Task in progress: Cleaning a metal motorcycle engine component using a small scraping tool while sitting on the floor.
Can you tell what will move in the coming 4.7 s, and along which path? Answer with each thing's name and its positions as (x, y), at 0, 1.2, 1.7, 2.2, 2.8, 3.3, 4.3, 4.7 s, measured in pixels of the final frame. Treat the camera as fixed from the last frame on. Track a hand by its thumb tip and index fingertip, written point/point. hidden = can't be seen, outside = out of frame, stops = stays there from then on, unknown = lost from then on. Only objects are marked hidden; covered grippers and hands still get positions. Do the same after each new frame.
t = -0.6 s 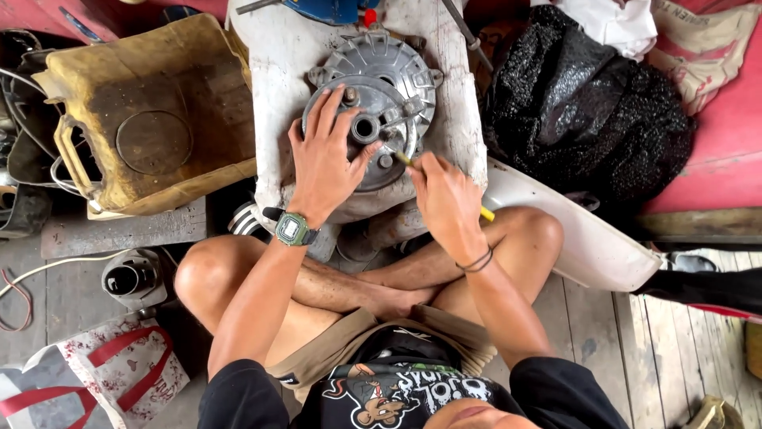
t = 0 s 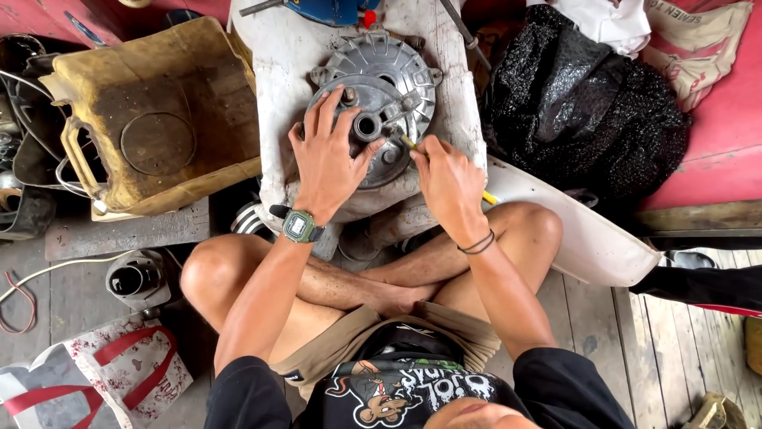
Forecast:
small yellow-handled scraping brush: (446, 168) (441, 193) (444, 186) (442, 178) (447, 154) (445, 166) (444, 192) (444, 180)
right hand: (415, 150)/(424, 160) (411, 170)/(424, 182) (417, 165)/(425, 174) (415, 157)/(425, 165) (421, 136)/(430, 141) (418, 144)/(428, 152) (417, 170)/(426, 180) (417, 159)/(428, 166)

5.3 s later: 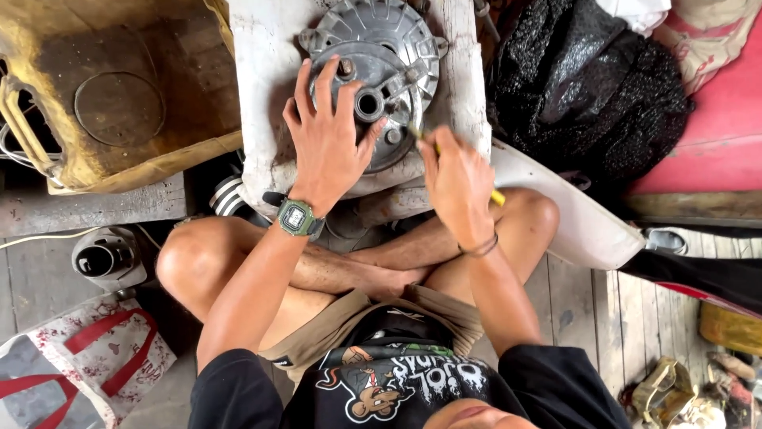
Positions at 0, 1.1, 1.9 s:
small yellow-handled scraping brush: (452, 162) (457, 142) (456, 135)
right hand: (423, 138)/(435, 151) (428, 119)/(439, 126) (428, 113)/(438, 120)

